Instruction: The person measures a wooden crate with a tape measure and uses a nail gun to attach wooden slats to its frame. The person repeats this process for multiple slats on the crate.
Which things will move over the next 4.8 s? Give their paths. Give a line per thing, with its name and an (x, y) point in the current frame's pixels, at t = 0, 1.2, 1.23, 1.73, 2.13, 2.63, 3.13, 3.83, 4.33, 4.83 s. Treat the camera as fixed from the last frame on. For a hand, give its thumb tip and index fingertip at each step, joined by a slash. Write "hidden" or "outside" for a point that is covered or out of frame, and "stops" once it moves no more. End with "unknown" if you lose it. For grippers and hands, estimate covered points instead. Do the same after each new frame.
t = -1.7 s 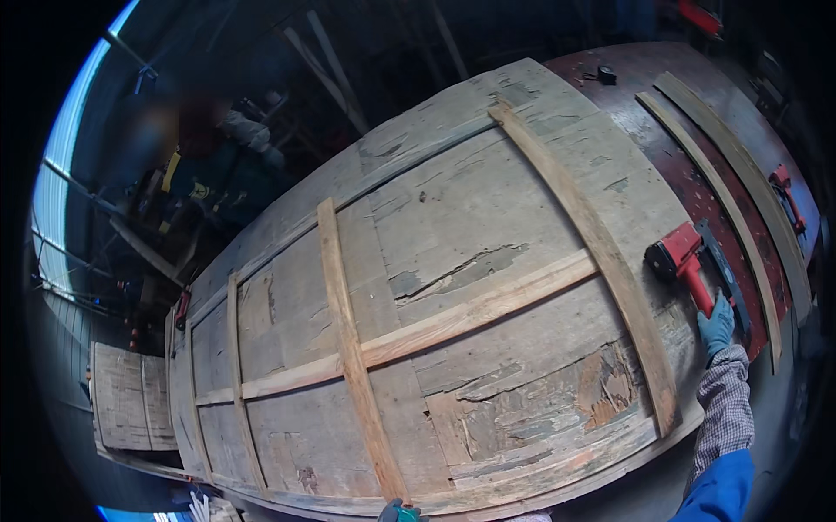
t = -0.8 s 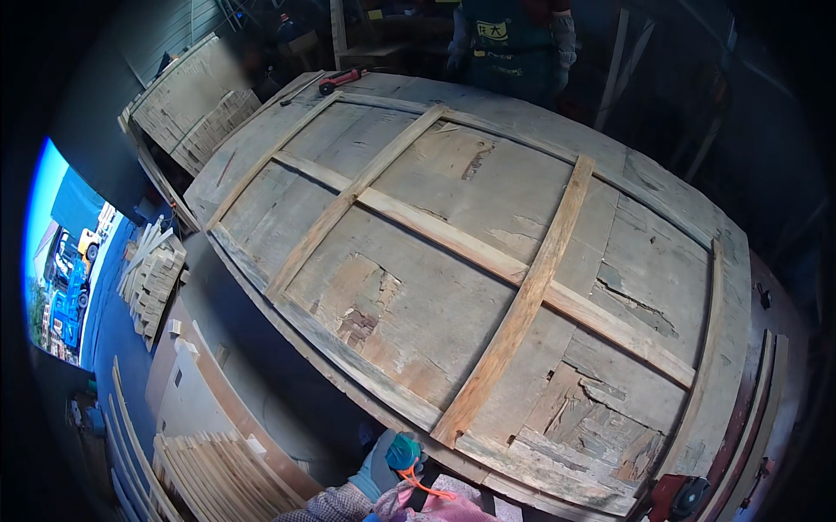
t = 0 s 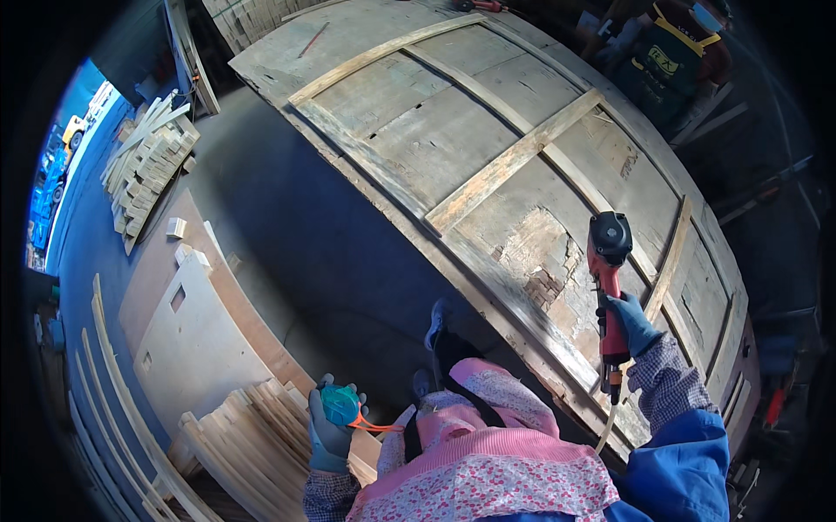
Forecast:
red pneumatic nail gun: (609, 271) (562, 266) stops
teal tape measure with orange strap: (341, 405) (400, 220) (400, 220) (404, 222) (402, 222) (405, 220) (385, 217) (404, 227) (413, 220) (411, 221)
wooden slat with orange and gray stains: (526, 147) (489, 189) (488, 191) (473, 205) stops
left hand: (312, 391)/(331, 378) (428, 211)/(426, 217) (430, 211)/(427, 218) (435, 217)/(429, 219) (433, 217)/(429, 219) (433, 214)/(431, 215) (414, 208)/(420, 200) (433, 219)/(432, 217) (443, 215)/(434, 216) (442, 216)/(432, 217)
right hand: (602, 297)/(603, 298) (456, 227)/(465, 240) (456, 228)/(464, 240) (455, 227)/(463, 239) (455, 227)/(464, 239) (455, 229)/(471, 237) (436, 259)/(465, 236) stops

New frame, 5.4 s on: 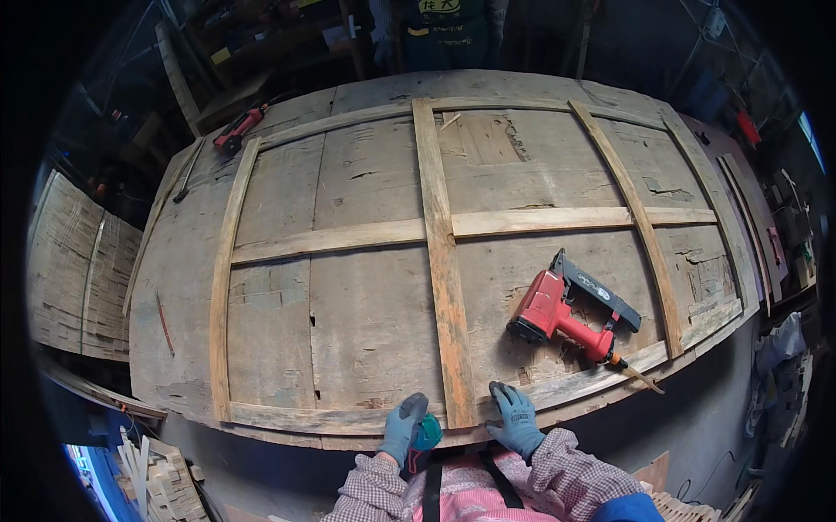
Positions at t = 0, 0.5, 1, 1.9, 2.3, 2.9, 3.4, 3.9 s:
teal tape measure with orange strap: (426, 432) (441, 448) (457, 462) (592, 417) (535, 414) (532, 399) stops
left hand: (426, 401)/(425, 397) (435, 432)/(445, 424) (446, 452)/(454, 443) (251, 438)/(270, 434) (319, 421)/(328, 421) (318, 430)/(332, 435) (437, 446)/(442, 442) (447, 436)/(451, 432)
right hand: (484, 429)/(490, 387) (446, 468)/(429, 418) (459, 487)/(434, 436) (614, 418)/(598, 401) (552, 425)/(531, 404) (533, 416)/(523, 397) (527, 415)/(518, 397) (525, 415)/(516, 396)

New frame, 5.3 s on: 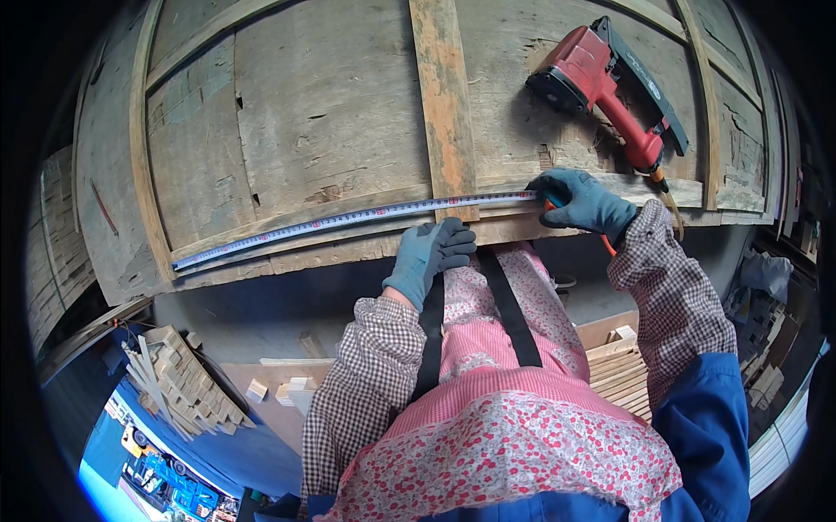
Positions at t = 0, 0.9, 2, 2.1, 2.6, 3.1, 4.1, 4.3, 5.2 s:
teal tape measure with orange strap: (553, 197) (553, 197) (552, 198) (553, 198) (552, 198) (552, 198) (552, 197) (550, 203) (539, 166)
wooden slat with orange and gray stains: (440, 68) (441, 71) (441, 71) (441, 70) (441, 70) (441, 71) (439, 69) (440, 64) (443, 123)
left hand: (449, 219)/(459, 226) (444, 220)/(461, 224) (448, 229)/(452, 227) (440, 232)/(440, 227) (430, 234)/(430, 220) (433, 239)/(431, 222) (428, 236)/(429, 221) (395, 246)/(398, 230) (441, 167)/(412, 158)
right hand: (547, 220)/(535, 190) (548, 220)/(536, 191) (546, 219)/(537, 191) (547, 219)/(537, 191) (546, 219)/(537, 191) (546, 220)/(536, 192) (547, 219)/(536, 190) (549, 230)/(525, 170) (514, 149)/(495, 130)

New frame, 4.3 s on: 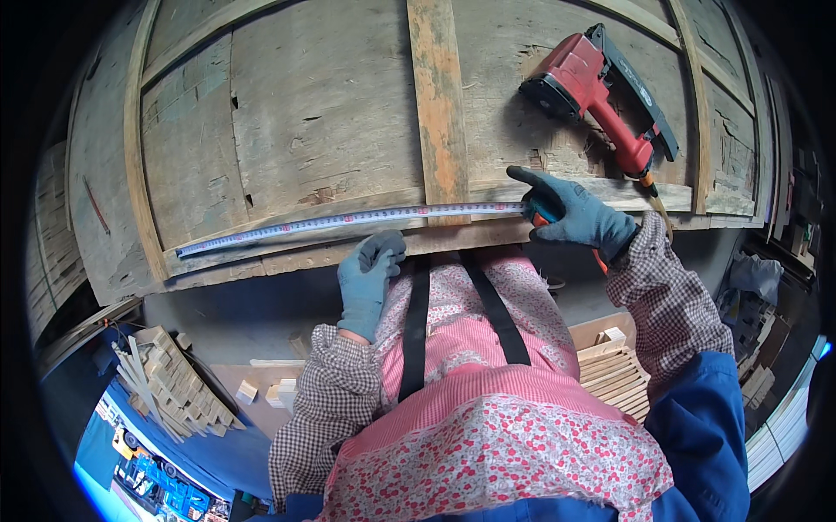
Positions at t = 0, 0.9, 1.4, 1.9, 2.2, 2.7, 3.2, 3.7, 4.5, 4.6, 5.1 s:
red pneumatic nail gun: (598, 97) (598, 97) (598, 97) (598, 97) (598, 97) (605, 101) (582, 75) (611, 227) (558, 255) (567, 253) (549, 258)
teal tape measure with orange strap: (542, 207) (532, 172) (525, 151) stops
wooden slat with orange and gray stains: (435, 68) (437, 126) (438, 151) (434, 149) (432, 141) (431, 125) (430, 91) hidden hidden hidden hidden
left hand: (387, 250)/(390, 233) (433, 171)/(404, 162) (431, 162)/(399, 147) (426, 162)/(390, 149) (430, 166)/(392, 155) (434, 172)/(383, 132) (437, 181)/(381, 140) unknown
right hand: (540, 235)/(517, 175) (507, 153)/(488, 134) (473, 208)/(474, 167) (469, 203)/(466, 167) (465, 207)/(466, 173) (607, 123)/(629, 81) (583, 96)/(602, 72) (628, 276)/(614, 270) (564, 291)/(556, 258) (564, 294)/(555, 256) (547, 311)/(537, 278)

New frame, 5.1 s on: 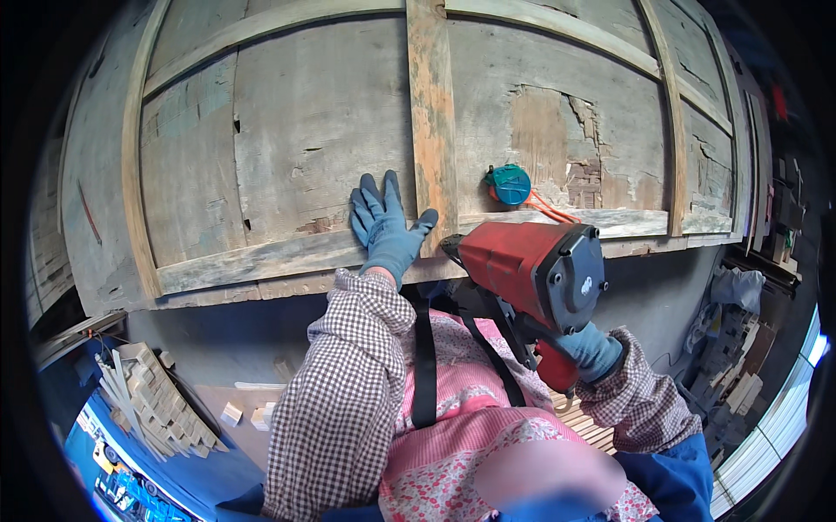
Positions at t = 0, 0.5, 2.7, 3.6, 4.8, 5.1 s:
red pneumatic nail gun: (526, 281) (514, 287) (744, 214) (745, 206) stops
teal tape measure with orange strap: (509, 185) (509, 185) (720, 245) (755, 222) (717, 239) (719, 242)
wooden slat with orange and gray stains: hidden (428, 64) (406, 2) stops
right hand: (526, 327)/(516, 298) (518, 331)/(506, 298) (740, 227)/(748, 219) (758, 209)/(745, 200) (725, 240)/(720, 231) (709, 252)/(701, 236)

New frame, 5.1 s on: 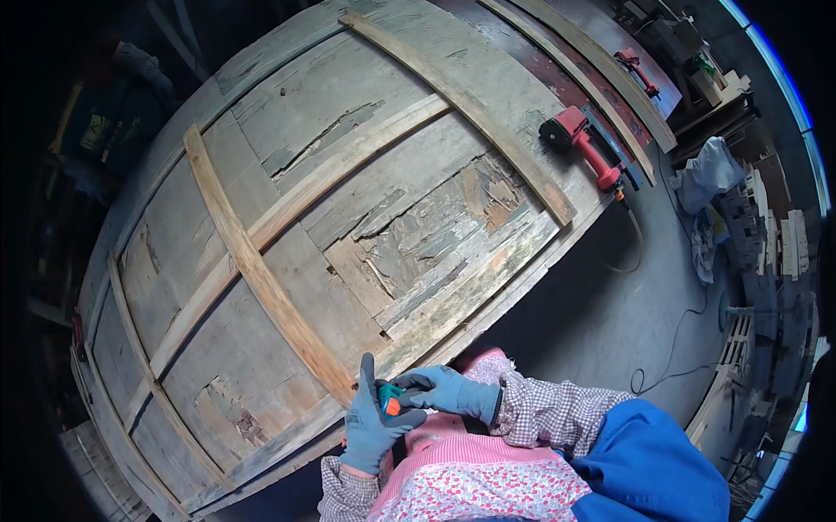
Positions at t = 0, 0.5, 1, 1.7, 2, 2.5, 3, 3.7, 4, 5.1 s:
teal tape measure with orange strap: (388, 398) (291, 457) (307, 442) (308, 424) (313, 421) (320, 419) (320, 418) (321, 421) (322, 421) (313, 431)
left hand: (428, 417)/(368, 360) (305, 447)/(302, 441) (315, 435)/(313, 434) (319, 418)/(316, 417) (324, 417)/(323, 415) (328, 414)/(323, 412) (330, 415)/(325, 412) (330, 417)/(325, 414) (332, 418)/(326, 415) (323, 429)/(321, 425)
right hand: (406, 405)/(395, 383) (546, 271)/(542, 277) (492, 286)/(488, 292) (475, 311)/(479, 300) (473, 316)/(481, 301) (441, 360)/(443, 348) (396, 401)/(392, 388) stops

